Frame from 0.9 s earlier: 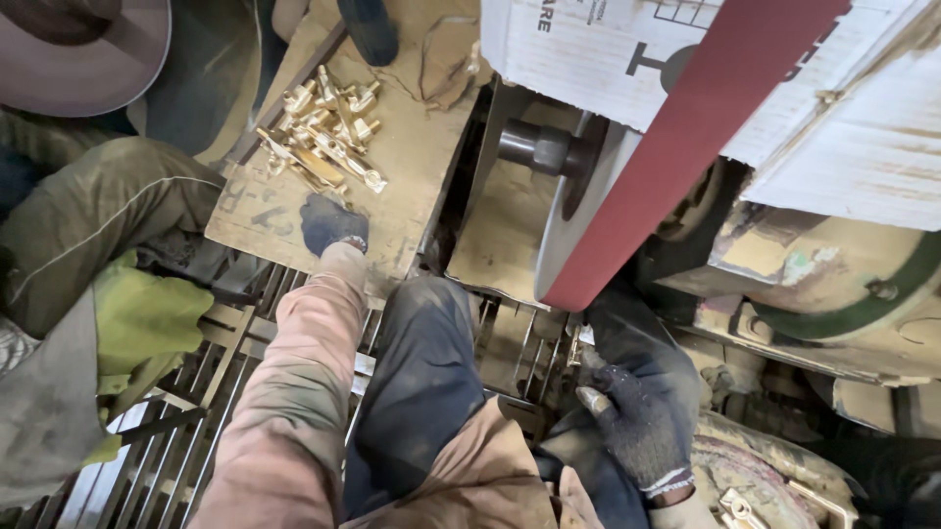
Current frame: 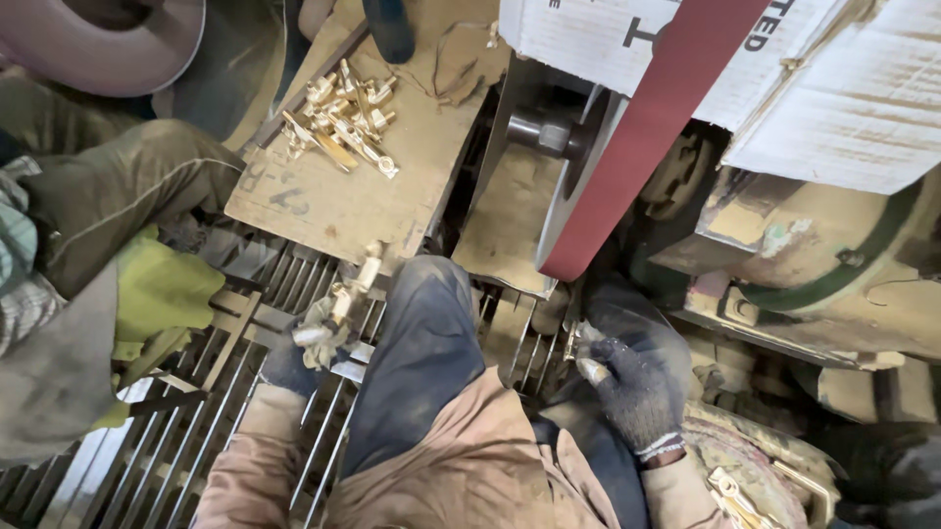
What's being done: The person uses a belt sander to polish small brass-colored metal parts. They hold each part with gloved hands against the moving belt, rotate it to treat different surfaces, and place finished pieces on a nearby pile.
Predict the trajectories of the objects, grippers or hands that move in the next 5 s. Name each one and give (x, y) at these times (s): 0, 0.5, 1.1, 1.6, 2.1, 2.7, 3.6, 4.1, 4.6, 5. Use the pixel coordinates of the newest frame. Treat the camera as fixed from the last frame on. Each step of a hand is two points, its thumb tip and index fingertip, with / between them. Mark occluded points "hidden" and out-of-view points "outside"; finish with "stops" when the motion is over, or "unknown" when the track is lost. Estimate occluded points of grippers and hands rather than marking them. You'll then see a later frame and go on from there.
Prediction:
brass faucet body: (350, 291) (534, 382) (566, 353) (566, 297) (561, 290) (560, 290) (547, 291) (558, 343) (550, 362) (545, 350)
dirty beige rag: (321, 335) (455, 385) (512, 352) (528, 309) (531, 313) (531, 327) (527, 322) (505, 344) (497, 345) (494, 338)
left hand: (330, 302)/(352, 294) (470, 371)/(498, 364) (527, 369)/(531, 328) (553, 308)/(549, 300) (557, 308)/(561, 301) (549, 319)/(557, 309) (551, 303)/(558, 300) (512, 348)/(530, 319) (505, 373)/(524, 322) (503, 355)/(522, 316)
right hand: (586, 365)/(596, 348) (573, 395)/(562, 338) (590, 381)/(606, 329) (585, 312)/(607, 287) (582, 293)/(599, 265) (582, 263)/(591, 240) (580, 248)/(573, 264) (590, 367)/(602, 330) (587, 401)/(601, 357) (585, 387)/(596, 345)

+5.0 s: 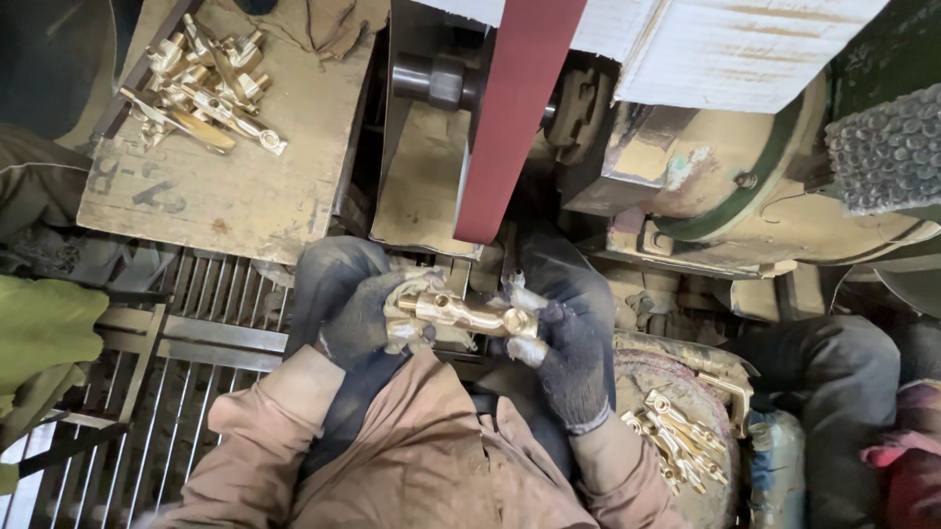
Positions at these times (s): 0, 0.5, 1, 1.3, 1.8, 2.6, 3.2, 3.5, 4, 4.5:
brass faucet body: (468, 314) (448, 255) (447, 240) (448, 239) (451, 242) (450, 238) (452, 276) (454, 283) (449, 240) (448, 246)
dirty beige rag: (413, 312) (406, 272) (420, 261) (427, 262) (423, 260) (422, 255) (413, 297) (416, 301) (421, 264) (425, 274)
left hand: (424, 328)/(440, 283) (420, 259)/(431, 226) (435, 227)/(441, 211) (438, 222)/(444, 221) (433, 236)/(448, 221) (429, 211)/(449, 219) (418, 273)/(433, 256) (414, 297)/(427, 260) (429, 233)/(439, 223) (431, 235)/(442, 233)
right hand: (512, 345)/(518, 300) (493, 282)/(500, 255) (494, 246)/(484, 241) (493, 232)/(482, 239) (496, 253)/(492, 242) (488, 256)/(484, 250) (498, 292)/(500, 265) (504, 308)/(506, 266) (497, 241)/(486, 238) (500, 239)/(490, 245)

